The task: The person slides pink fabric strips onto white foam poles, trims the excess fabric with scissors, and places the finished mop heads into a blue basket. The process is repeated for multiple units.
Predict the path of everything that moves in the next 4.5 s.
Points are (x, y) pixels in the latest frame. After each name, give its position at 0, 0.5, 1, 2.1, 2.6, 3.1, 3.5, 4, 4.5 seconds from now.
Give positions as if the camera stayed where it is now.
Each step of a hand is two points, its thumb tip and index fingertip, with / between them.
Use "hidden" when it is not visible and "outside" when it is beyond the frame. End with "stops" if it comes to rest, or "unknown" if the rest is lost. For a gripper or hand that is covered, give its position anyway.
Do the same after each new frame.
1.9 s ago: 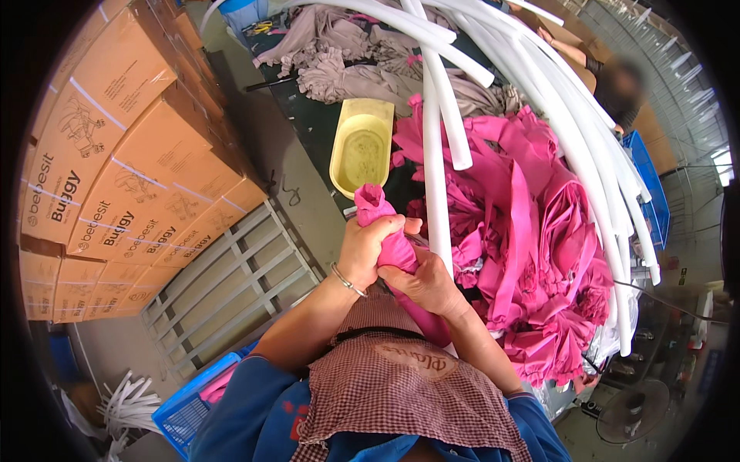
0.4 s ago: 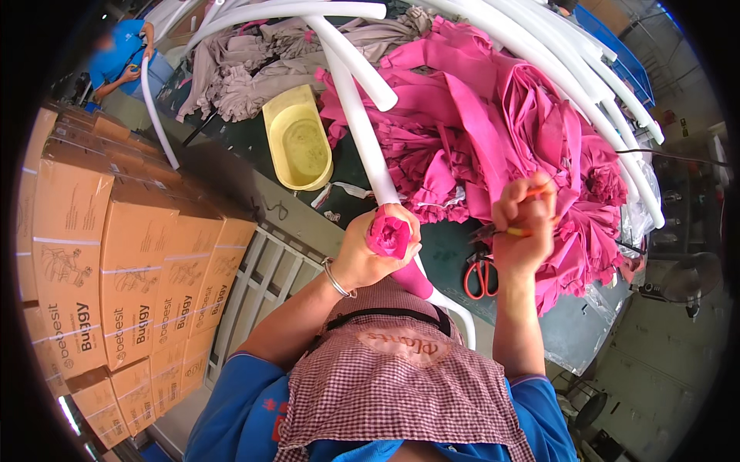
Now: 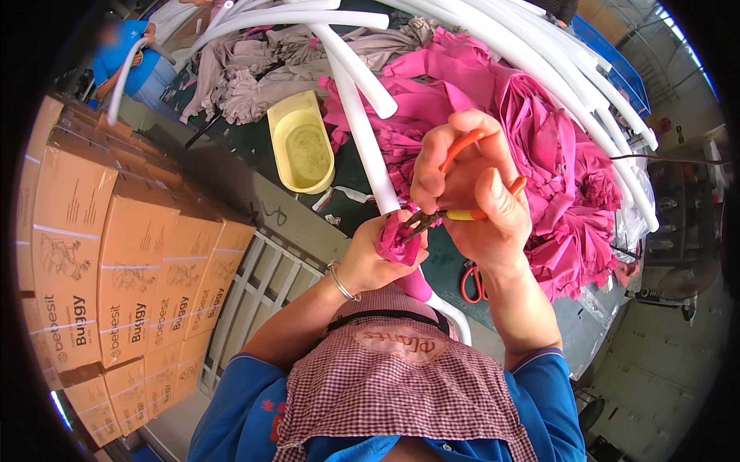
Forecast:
pink fabric sleeve: (401, 248) (418, 241) (418, 264) (346, 191) (373, 131) (350, 122) (312, 142) (312, 199) (391, 259)
white foam pole: (451, 312) (449, 320) (465, 337) (436, 325) (438, 320) (437, 285) (441, 302) (478, 318) (492, 269)
orange and yellow pliers: (453, 202) (439, 191) (519, 88) hidden hidden hidden hidden hidden (417, 248)
left hand: (424, 260)/(418, 240) (444, 263)/(438, 250) (436, 306)/(436, 292) (301, 93)/(296, 100) (319, 10)/(310, 17) (325, 50)/(324, 56) (255, 62)/(253, 70) (207, 129)/(190, 133) (399, 281)/(401, 255)
right hand: (507, 185)/(455, 115) (486, 83)/(463, 105) (525, 47)/(514, 56) (401, 301)/(400, 289) (408, 261)/(405, 238) (371, 220)/(378, 208) (370, 256)/(372, 250) (414, 292)/(416, 288) (541, 296)/(550, 272)

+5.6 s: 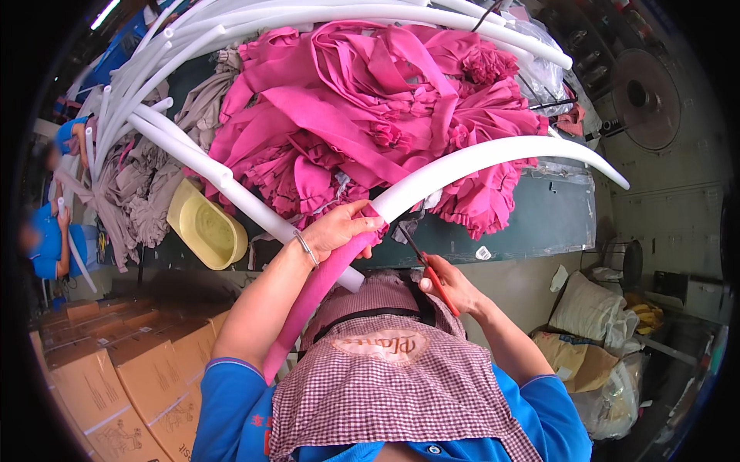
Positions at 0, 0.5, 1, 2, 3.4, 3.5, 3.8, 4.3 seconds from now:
pink fabric sleeve: (318, 289) (329, 281) (249, 264) (261, 316) (271, 317) (271, 328) (290, 376) (389, 446)
white foam pole: (497, 152) (487, 173) (487, 187) (386, 229) (411, 164) (401, 162) (368, 155) (361, 183)
red-handled scissors: (425, 264) (416, 266) (401, 244) hidden (399, 238) stops
left hand: (380, 223)/(384, 218) (390, 242)/(393, 234) (374, 220)/(369, 202) (218, 203)/(239, 202) (289, 288)/(268, 276) (288, 291)/(268, 279) (304, 327)/(288, 321) (389, 425)/(375, 432)
right hand: (418, 283)/(424, 266) (402, 276)/(419, 272) (400, 251)/(414, 240) (341, 198)/(323, 249) (275, 240)/(270, 235) (273, 243)/(269, 240) (310, 292)/(300, 292) (283, 287)/(281, 287)

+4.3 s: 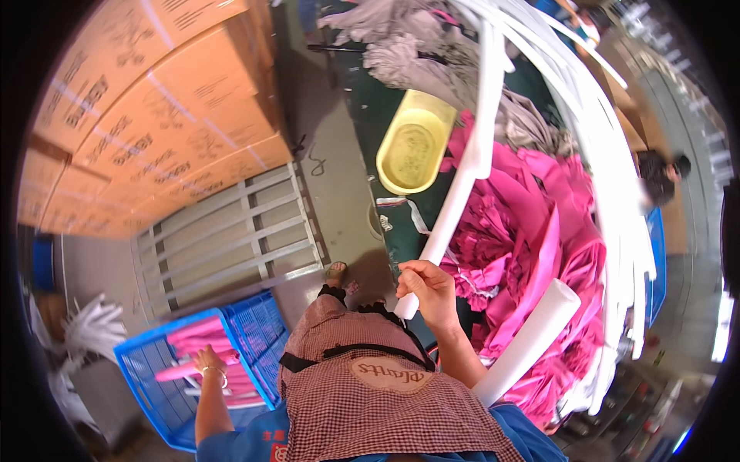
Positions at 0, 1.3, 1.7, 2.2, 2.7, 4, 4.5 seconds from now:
white foam pole: (528, 343) outside (491, 459) (502, 445) (510, 433) (528, 415) (525, 411)
pink fabric sleeve: hidden (508, 281) (509, 272) (501, 264) (508, 267) (528, 247) (531, 242)
left hand: (223, 362)/(207, 348) (491, 323)/(487, 328) (471, 305)/(466, 311) (473, 286)/(467, 288) (476, 299)/(483, 289) (496, 294)/(497, 285) (503, 297)/(513, 290)
right hand: (405, 274)/(400, 268) (487, 355)/(500, 352) (460, 326)/(468, 324) (468, 315)/(484, 310) (482, 306)/(475, 305) (504, 294)/(510, 300) (504, 295)/(519, 288)

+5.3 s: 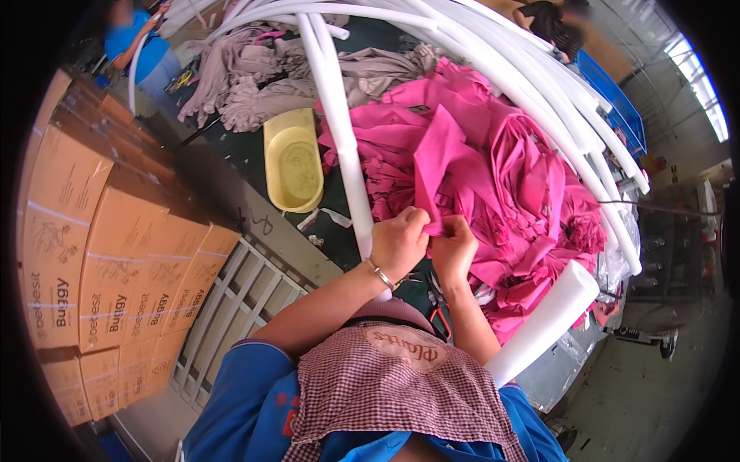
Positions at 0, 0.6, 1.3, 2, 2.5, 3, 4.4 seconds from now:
white foam pole: (543, 323) (540, 327) (539, 331) (466, 307) (446, 292) (437, 304) (437, 315)
pink fabric sleeve: (432, 167) (430, 161) (446, 165) (449, 163) (424, 157) (419, 156) (441, 205)
left hand: (420, 228)/(424, 223) (431, 218)/(434, 217) (432, 207)/(431, 207) (440, 220)/(441, 215) (427, 228)/(433, 226) (421, 207)/(424, 210) (460, 238)/(459, 239)
right hand: (435, 229)/(441, 226) (454, 224)/(455, 215) (435, 224)/(443, 212) (435, 265)/(458, 222) (434, 226)/(431, 221) (415, 237)/(430, 220) (418, 311)/(442, 312)

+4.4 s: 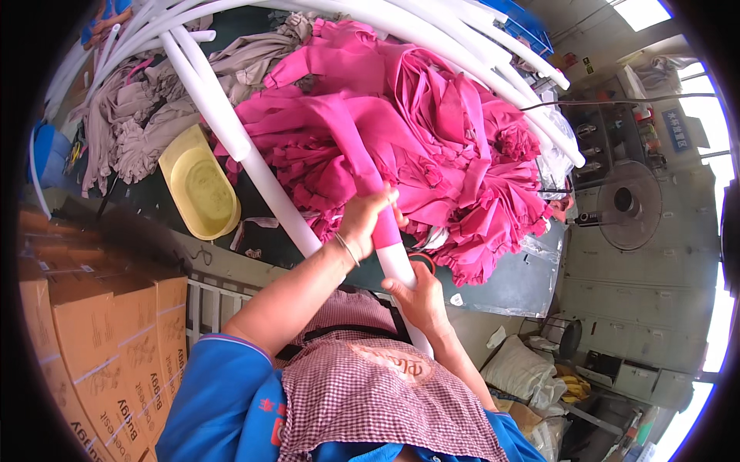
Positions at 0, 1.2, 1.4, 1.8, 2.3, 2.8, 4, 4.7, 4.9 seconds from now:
white foam pole: (401, 277) (413, 314) (407, 306) (392, 264) (360, 271) (377, 264) (402, 269) (401, 275) (420, 290)
pink fabric sleeve: (362, 167) (380, 183) (363, 176) (331, 115) (250, 174) (272, 181) (279, 186) (300, 173) (286, 184)
left hand: (394, 194)/(393, 195) (217, 169)/(207, 162) (228, 189)/(229, 193) (190, 165)/(204, 182) (285, 182)/(293, 186) (314, 189)/(321, 193) (285, 168)/(287, 163) (322, 169)/(329, 161) (285, 153)/(293, 154)
right hand: (381, 281)/(405, 271) (401, 262)/(399, 260) (390, 252)/(389, 249) (366, 182)/(364, 197) (293, 226)/(303, 223) (323, 233)/(335, 224) (329, 232)/(346, 215) (323, 233)/(325, 232) (359, 274)/(357, 267)

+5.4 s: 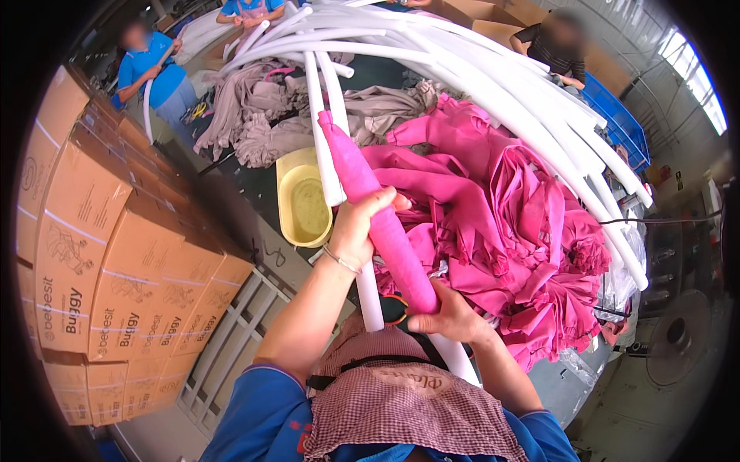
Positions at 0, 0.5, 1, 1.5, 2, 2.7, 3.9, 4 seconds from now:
white foam pole: (456, 358) (453, 356) (453, 356) (436, 359) (441, 358) (455, 371) stops
pink fabric sleeve: (378, 217) (373, 216) (398, 243) (381, 271) (348, 248) (410, 261) (414, 300) (424, 300)
left hand: (390, 194)/(397, 198) (376, 207)/(378, 160) (415, 262)/(417, 197) (393, 259)/(398, 246) (318, 188)/(320, 191) (416, 235)/(422, 231) (406, 309)/(404, 238) (374, 305)/(374, 231)
right hand: (409, 327)/(412, 289) (402, 277)/(410, 242) (416, 281)/(419, 244) (402, 302)/(399, 257) (390, 321)/(393, 308) (403, 311)/(426, 266) (419, 303)/(417, 273) (423, 299)/(424, 273)

